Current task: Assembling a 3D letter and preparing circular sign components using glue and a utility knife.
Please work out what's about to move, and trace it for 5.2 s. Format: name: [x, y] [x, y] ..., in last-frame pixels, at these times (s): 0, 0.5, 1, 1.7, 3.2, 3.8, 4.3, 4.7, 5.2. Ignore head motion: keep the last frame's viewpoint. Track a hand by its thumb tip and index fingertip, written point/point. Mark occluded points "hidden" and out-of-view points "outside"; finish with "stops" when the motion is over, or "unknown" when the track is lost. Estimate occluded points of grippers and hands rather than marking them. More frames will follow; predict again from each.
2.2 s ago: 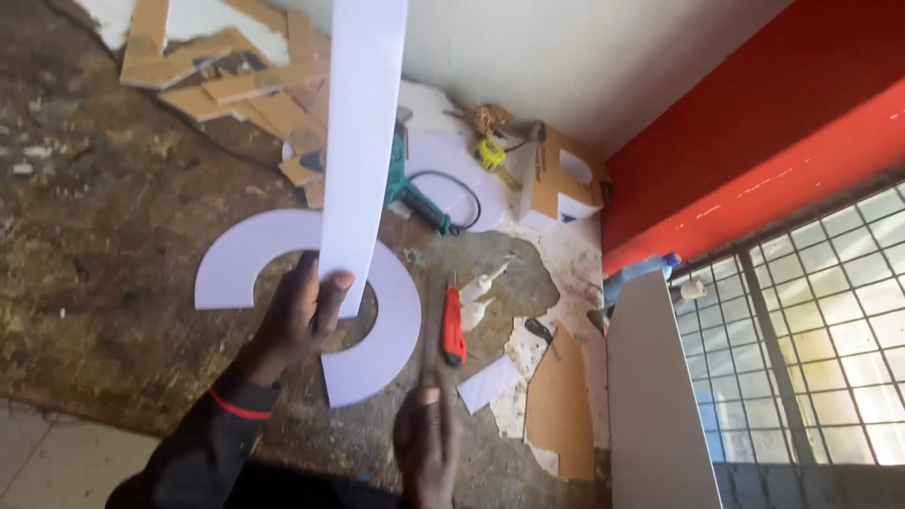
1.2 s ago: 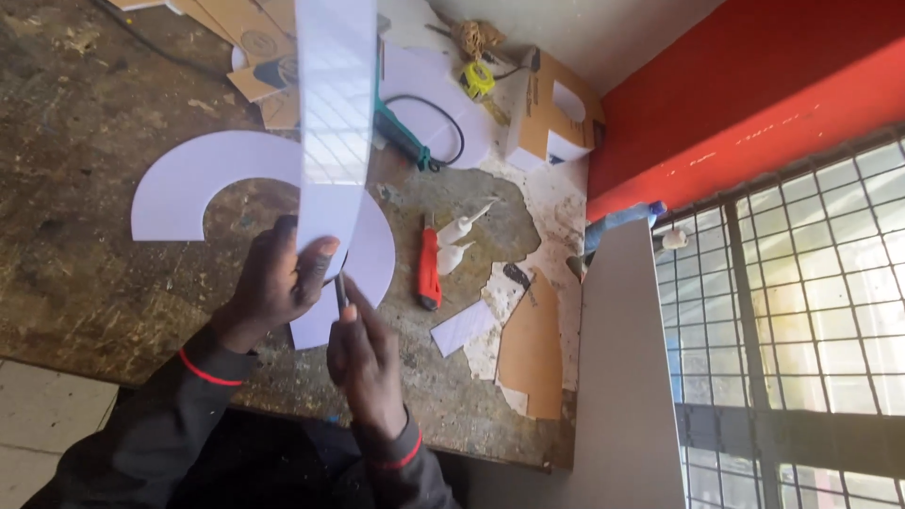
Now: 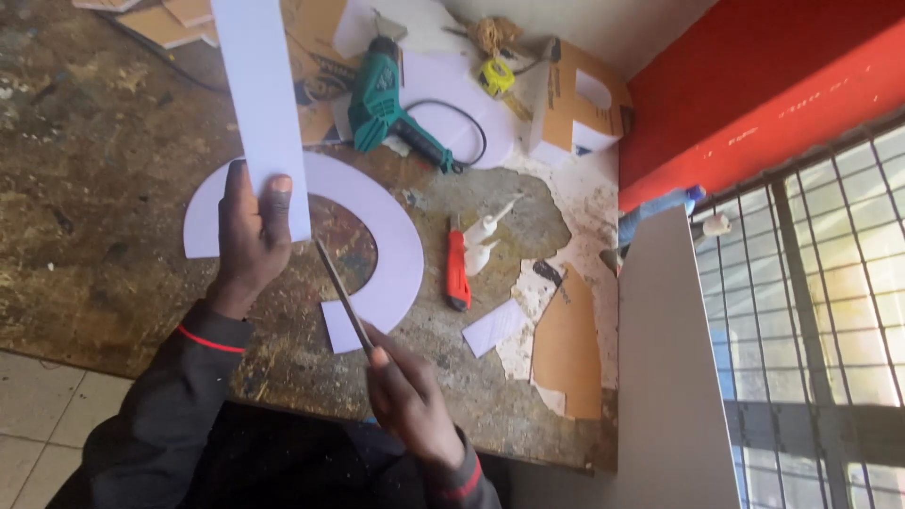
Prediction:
long white plastic strip: [262, 92] [243, 93] [277, 100] [311, 122] [385, 86] [358, 95] [364, 107] [281, 95] [293, 90]
flat metal file: [344, 296] [328, 280] [371, 288] [380, 283] [355, 287] [350, 282] [354, 279] [377, 244] [337, 284]
left hand: [285, 184]/[276, 179] [266, 176]/[266, 163] [300, 177]/[309, 156] [326, 207]/[337, 209] [332, 232]/[326, 236] [327, 230]/[326, 229] [335, 224]/[329, 226] [291, 194]/[287, 193] [300, 191]/[297, 184]
right hand: [376, 345]/[353, 310] [342, 340]/[333, 296] [391, 342]/[376, 305] [394, 343]/[389, 306] [359, 311]/[344, 278] [360, 308]/[348, 271] [361, 309]/[350, 276] [385, 311]/[375, 270] [342, 323]/[340, 286]

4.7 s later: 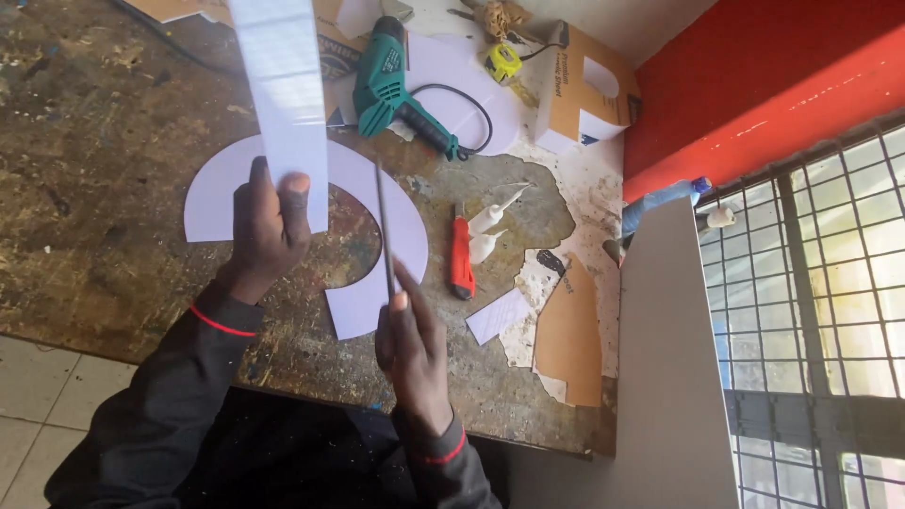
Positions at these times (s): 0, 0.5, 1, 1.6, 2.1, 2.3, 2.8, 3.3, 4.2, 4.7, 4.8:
long white plastic strip: [286, 78] [299, 73] [355, 140] [286, 127] [244, 157] [226, 163] [187, 167] [178, 153] [246, 197] [194, 143] [192, 138]
flat metal file: [386, 233] [346, 274] [410, 231] [534, 284] [539, 286] [539, 286] [539, 286] [539, 286] [539, 286] [542, 285] [545, 294]
white C-shaped cutout: [339, 167] [339, 167] [339, 167] [339, 167] [339, 167] [339, 167] [339, 167] [325, 147] [294, 203] stops
left hand: [297, 181]/[293, 180] [308, 179]/[304, 172] [344, 205]/[367, 188] [313, 210]/[327, 198] [310, 252]/[334, 288] [293, 300]/[300, 296] [288, 316]/[309, 318] [273, 312]/[300, 307] [353, 321]/[352, 314] [363, 319]/[358, 314] [363, 319]/[358, 314]
right hand: [396, 302]/[384, 260] [352, 314]/[348, 276] [395, 300]/[419, 256] [526, 309]/[542, 297] [363, 303]/[361, 291] [371, 314]/[366, 298] [329, 348]/[322, 333] [349, 321]/[374, 270] [432, 319]/[432, 293] [538, 310]/[542, 313] [547, 317]/[549, 315]

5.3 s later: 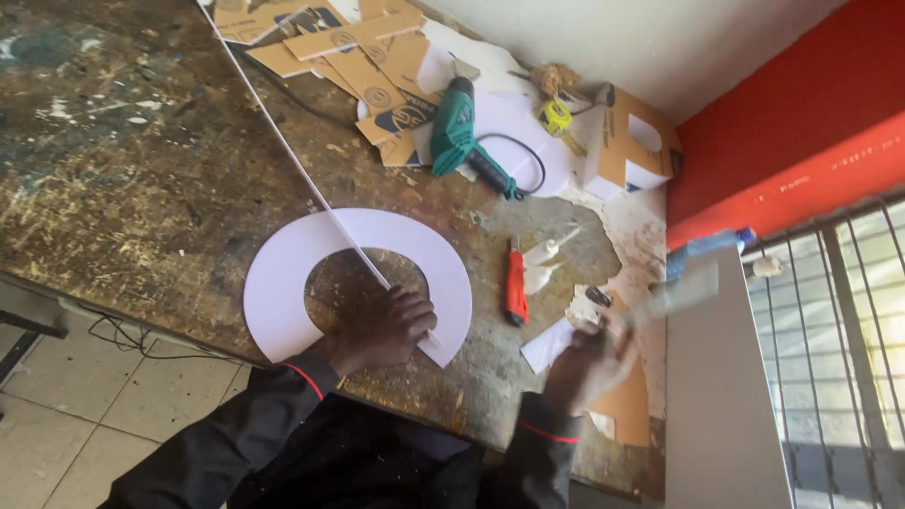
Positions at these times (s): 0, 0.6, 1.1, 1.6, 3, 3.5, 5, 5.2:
long white plastic strip: [301, 170] [290, 163] [332, 209] [356, 246] [370, 289] [444, 363] stops
white C-shaped cutout: [371, 229] [371, 229] [371, 229] [369, 228] [450, 304] [451, 333] stops
left hand: [427, 339]/[423, 332] [429, 333]/[431, 328] [420, 334]/[431, 320] [415, 339]/[435, 347] [433, 346]/[430, 350] [438, 346]/[436, 352] [435, 349]/[430, 355] [435, 351]/[428, 355]
right hand: [595, 324]/[604, 306] [460, 299]/[451, 283] [461, 350]/[454, 321] [450, 354]/[453, 319] [466, 363]/[462, 346] [474, 394]/[466, 389] [477, 397]/[463, 393] [478, 400]/[463, 393]

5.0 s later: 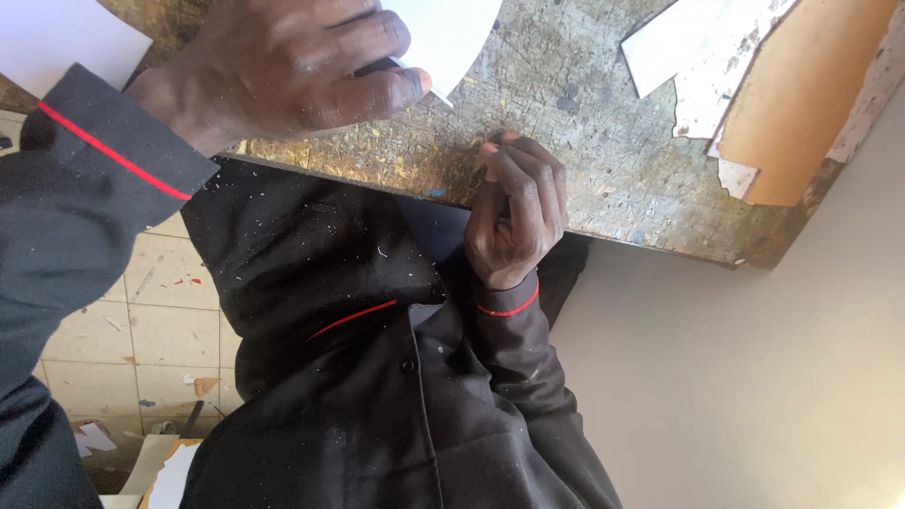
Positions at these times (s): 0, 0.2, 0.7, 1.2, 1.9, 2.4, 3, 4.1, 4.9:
long white plastic strip: [440, 98] [440, 98] [438, 103] outside outside outside outside outside outside
left hand: [419, 59]/[406, 77] [421, 63]/[401, 77] [418, 50]/[406, 74] [397, 45]/[413, 67] [414, 63]/[403, 72] [406, 82]/[398, 90] [398, 97]/[406, 101] [395, 97]/[404, 98] [401, 83]/[392, 88]
right hand: [510, 163]/[482, 158] [512, 167]/[482, 157] [676, 37]/outside outside outside outside outside outside outside

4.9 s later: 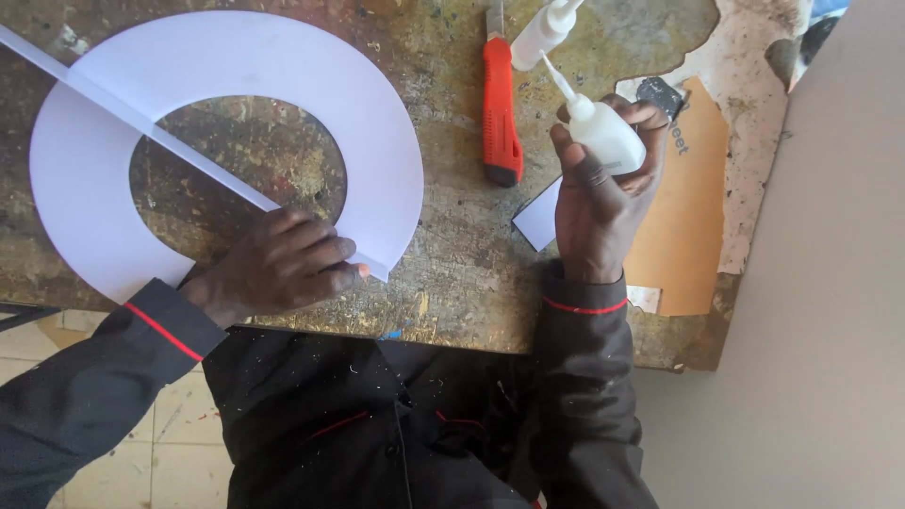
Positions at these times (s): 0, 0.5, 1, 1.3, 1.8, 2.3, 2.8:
long white plastic strip: [149, 127] [146, 136] [129, 121] [125, 129] [153, 145] [171, 172] [198, 184]
small white glue bottle: [605, 136] [602, 131] [595, 120] stops
left hand: [359, 267]/[350, 274] [347, 255]/[356, 264] [349, 257]/[348, 269] [352, 264]/[348, 272] [349, 260]/[347, 268] [342, 246]/[359, 269] [324, 228]/[327, 248]
right hand: [572, 139]/[621, 117] [582, 131]/[605, 108] [541, 206]/[529, 195] [402, 215]/[396, 202] [382, 182]/[385, 153] [358, 280]/[366, 277] [362, 273]/[368, 276]

